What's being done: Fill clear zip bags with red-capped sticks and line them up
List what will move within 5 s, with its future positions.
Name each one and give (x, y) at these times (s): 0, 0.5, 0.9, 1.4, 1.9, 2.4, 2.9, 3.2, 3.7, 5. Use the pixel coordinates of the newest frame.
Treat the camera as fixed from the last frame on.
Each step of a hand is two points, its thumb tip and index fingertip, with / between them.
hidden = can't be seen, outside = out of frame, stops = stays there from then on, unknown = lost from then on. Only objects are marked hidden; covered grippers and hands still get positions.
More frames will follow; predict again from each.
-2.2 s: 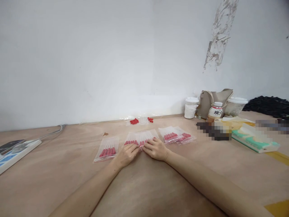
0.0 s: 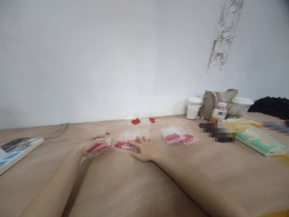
clear zip bag of red-capped sticks: (99, 147) (129, 142) (146, 142) stops
clear zip bag of red-capped sticks: (141, 139) (139, 137) (130, 140) stops
clear zip bag of red-capped sticks: (124, 142) (120, 143) (117, 143) stops
left hand: (107, 141)/(106, 137) (132, 139)/(132, 134) (147, 140)/(145, 136) (143, 157)/(145, 149) (142, 153)/(144, 152) (143, 152)/(144, 152) (139, 153)/(141, 151) (139, 152)/(141, 152) (139, 150)/(139, 151) (139, 150)/(141, 151)
right hand: (130, 154)/(130, 142) (136, 149)/(140, 134) (154, 147)/(150, 145) (158, 147)/(158, 149) (154, 150)/(151, 147) (154, 149)/(150, 148) (157, 152)/(153, 146) (158, 146)/(159, 147) (159, 145)/(160, 148) (148, 150)/(148, 150)

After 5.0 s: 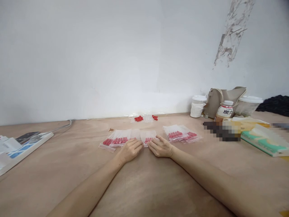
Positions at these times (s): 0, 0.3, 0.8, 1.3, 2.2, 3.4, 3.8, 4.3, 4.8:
clear zip bag of red-capped sticks: (148, 139) (147, 138) (148, 138) (148, 142) (127, 143) stops
clear zip bag of red-capped sticks: (134, 135) (134, 135) (134, 135) (134, 135) (110, 141) (108, 143) stops
clear zip bag of red-capped sticks: (121, 139) (121, 139) (121, 139) (121, 139) (99, 144) stops
clear zip bag of red-capped sticks: (174, 133) (174, 133) (174, 133) (172, 134) (164, 135) (148, 137) stops
left hand: (142, 146)/(143, 147) (142, 146)/(142, 147) (140, 145)/(140, 147) (152, 154)/(153, 140) (130, 147)/(130, 139) (145, 145)/(147, 144) (142, 147)/(144, 147) stops
right hand: (151, 146)/(151, 146) (155, 144)/(154, 143) (157, 141)/(160, 141) (170, 143)/(167, 130) (164, 131)/(162, 136) (154, 144)/(153, 144) (159, 143)/(155, 144) (160, 142)/(157, 144) (153, 145)/(152, 144)

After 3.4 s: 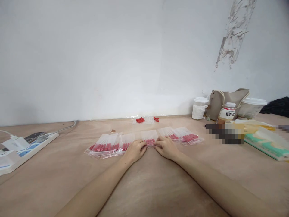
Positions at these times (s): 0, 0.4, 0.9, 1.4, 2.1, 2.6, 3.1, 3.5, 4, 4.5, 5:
clear zip bag of red-capped sticks: (149, 139) (149, 139) (149, 139) (149, 140) (148, 139) (149, 139) (152, 139) (149, 141) (127, 135) (114, 143) (111, 144)
clear zip bag of red-capped sticks: (168, 134) (168, 134) (168, 134) (168, 134) (168, 134) (168, 134) (168, 134) (168, 134) (168, 135) (163, 139) (154, 138)
left hand: (146, 146)/(148, 146) (143, 148)/(145, 148) (142, 147)/(144, 146) (143, 147)/(143, 147) (143, 147)/(143, 148) (144, 147)/(142, 150) (144, 144)/(145, 138) (147, 143)/(145, 137) (128, 136)/(127, 134) (114, 142)/(114, 138) (150, 151)/(153, 145)
right hand: (155, 146)/(154, 146) (160, 145)/(156, 146) (161, 143)/(158, 146) (154, 147)/(153, 145) (147, 146)/(148, 148) (158, 145)/(157, 145) (165, 142)/(164, 144) (159, 147)/(160, 149) (176, 143)/(168, 136) (164, 145)/(158, 141) (164, 149)/(158, 140)

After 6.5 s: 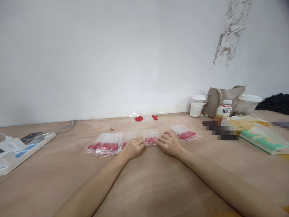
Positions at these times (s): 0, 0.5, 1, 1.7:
left hand: (145, 144)/(144, 147) (144, 144)/(142, 147) (144, 144)/(142, 148) (144, 140)/(142, 141)
right hand: (158, 142)/(156, 143) (149, 144)/(148, 146) (160, 143)/(157, 145) (157, 147)/(151, 142)

